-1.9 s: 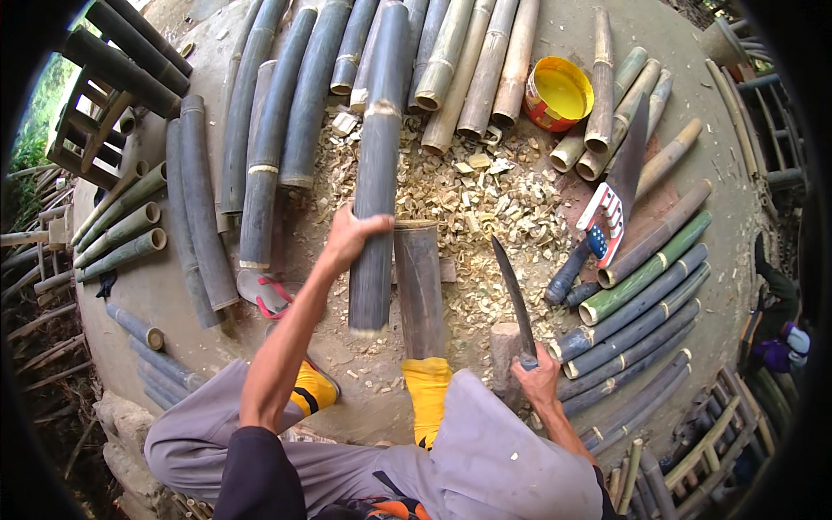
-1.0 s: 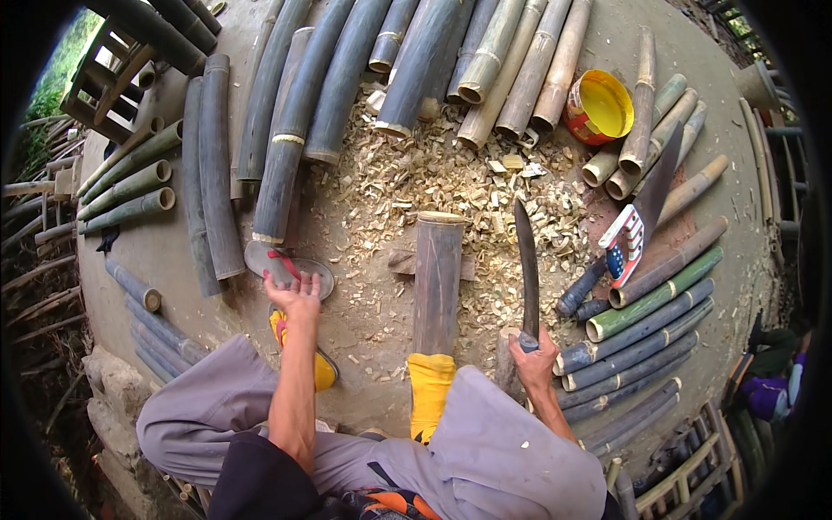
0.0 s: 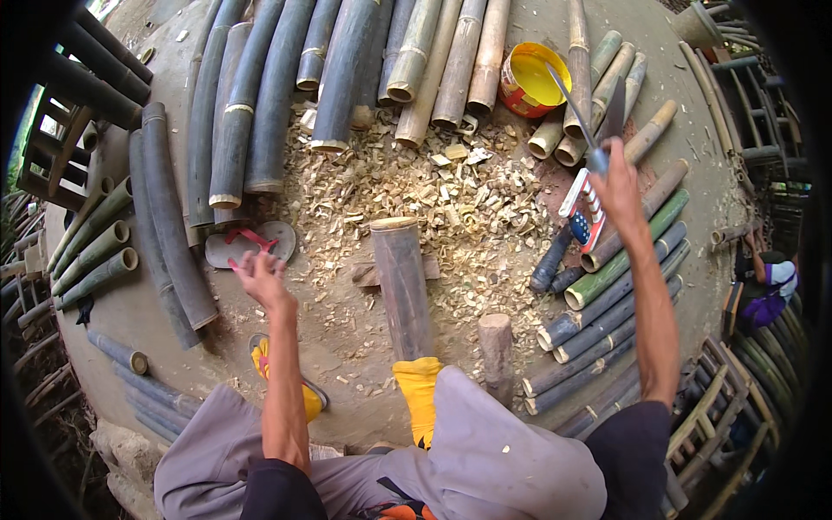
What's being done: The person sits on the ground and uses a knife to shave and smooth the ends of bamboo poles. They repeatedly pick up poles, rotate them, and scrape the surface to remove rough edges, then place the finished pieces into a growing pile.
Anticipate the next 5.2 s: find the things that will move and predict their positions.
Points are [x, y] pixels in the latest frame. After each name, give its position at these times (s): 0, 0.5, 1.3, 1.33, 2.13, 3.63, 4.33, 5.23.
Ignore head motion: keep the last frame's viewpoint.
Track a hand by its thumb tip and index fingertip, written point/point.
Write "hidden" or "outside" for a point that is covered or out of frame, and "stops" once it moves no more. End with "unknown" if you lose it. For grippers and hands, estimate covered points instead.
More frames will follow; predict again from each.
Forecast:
machete knife: [577, 114] [553, 127] [344, 234] [346, 235] [347, 239] [348, 241] [340, 245] [346, 291]
wooden club mallet: [497, 351] [497, 351] [494, 335] [492, 330] [450, 263] [407, 217] [417, 254] [463, 307]
left hand: [261, 252]/[251, 252] [480, 260]/[472, 235] [303, 258]/[285, 262] [304, 257]/[284, 261] [307, 249]/[293, 247] [314, 247]/[290, 245] [310, 258]/[290, 253] [281, 298]/[277, 285]
right hand: [600, 170]/[605, 150] [565, 192]/[580, 181] [486, 374]/[511, 337] [483, 368]/[512, 327] [445, 292]/[474, 224] [430, 237]/[449, 156] [437, 286]/[443, 206] [457, 346]/[485, 307]

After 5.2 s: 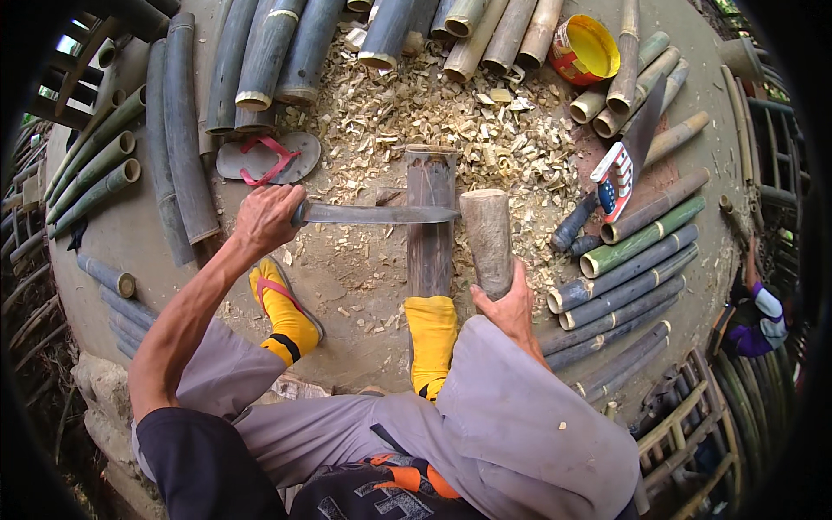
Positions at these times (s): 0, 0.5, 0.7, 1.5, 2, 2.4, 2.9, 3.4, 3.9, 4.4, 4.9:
machete knife: [368, 214] [368, 212] [369, 208] [367, 200] [369, 194] [373, 198] [375, 229] [369, 163] stops
wooden club mallet: [490, 247] [465, 278] [458, 243] [436, 238] [382, 360] [414, 333] [532, 225] [498, 199] [496, 192] [554, 119] [567, 60]
left hand: [295, 214]/[295, 199] [290, 208]/[295, 196] [292, 201]/[297, 190] [291, 197]/[300, 184] [292, 191]/[300, 180] [295, 192]/[303, 179] [306, 269]/[306, 242] [299, 174]/[296, 154] [305, 170]/[299, 151] [303, 171]/[298, 156] [304, 173]/[302, 159]
right hand: [477, 289]/[509, 254] [483, 308]/[496, 260] [493, 288]/[480, 243] [460, 288]/[450, 238] [443, 332]/[411, 291] [467, 287]/[448, 243] [515, 262]/[538, 222] [488, 232]/[525, 165] [486, 225]/[523, 159] [492, 197]/[555, 117] [499, 134]/[544, 53]

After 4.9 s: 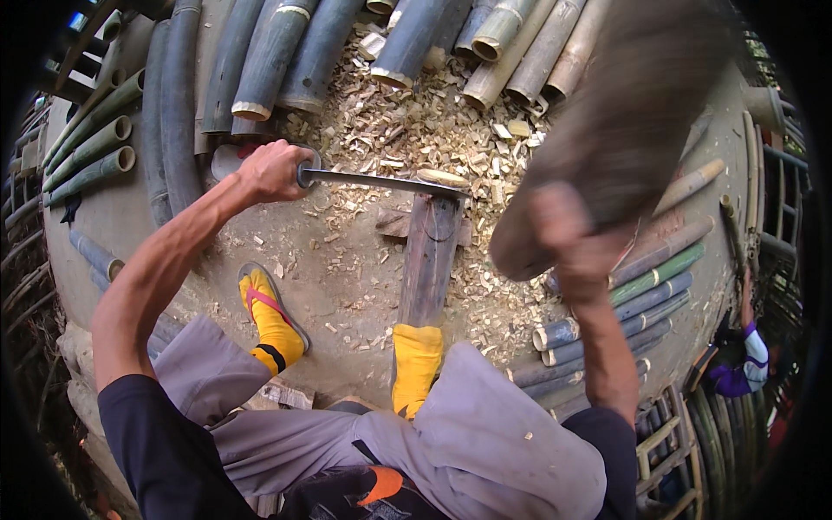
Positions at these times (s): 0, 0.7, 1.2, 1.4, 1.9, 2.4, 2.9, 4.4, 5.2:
machete knife: [377, 182] [373, 186] [366, 192] [357, 189] [384, 278] [376, 232] [366, 223] [389, 120] [374, 186]
wooden club mallet: [611, 136] [482, 188] [455, 184] [449, 212] [541, 265] [503, 287] [439, 280] [525, 238] [487, 209]
left hand: [302, 189]/[301, 173] [299, 189]/[303, 175] [298, 199]/[301, 187] [294, 205]/[294, 195] [314, 246]/[318, 240] [302, 219]/[302, 208] [296, 212]/[299, 196] [312, 181]/[313, 162] [306, 199]/[309, 173]
right hand: [517, 210]/[586, 116] [488, 236]/[499, 137] [461, 254]/[478, 158] [469, 268]/[471, 187] [515, 284]/[545, 254] [482, 319]/[509, 291] [449, 328]/[470, 277] [504, 276]/[538, 227] [496, 252]/[504, 174]

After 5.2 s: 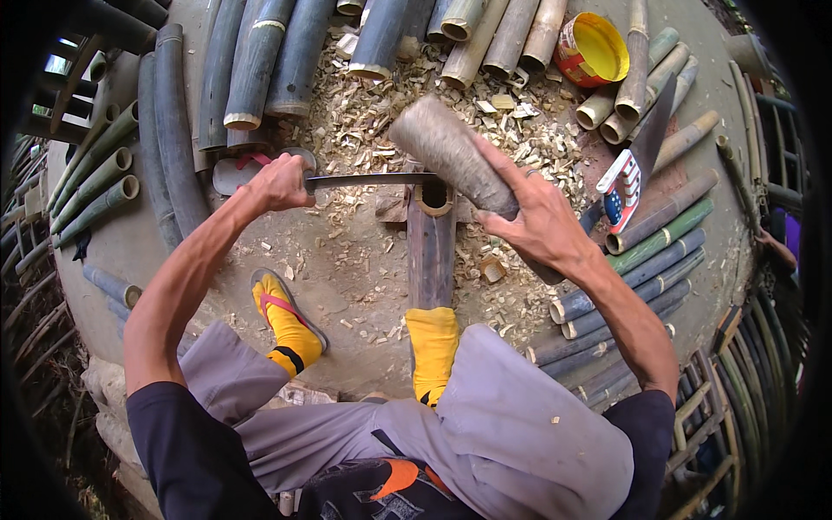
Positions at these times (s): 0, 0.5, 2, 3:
machete knife: [369, 179] [370, 185] [329, 118] [334, 177]
wooden club mallet: [471, 175] [460, 111] [521, 311] [481, 318]
left hand: [304, 199]/[305, 176] [307, 202]/[302, 184] [359, 197]/[351, 192] [379, 244]/[367, 243]
right hand: [492, 222]/[488, 143] [460, 183]/[471, 84] [504, 340]/[541, 309] [456, 41]/outside

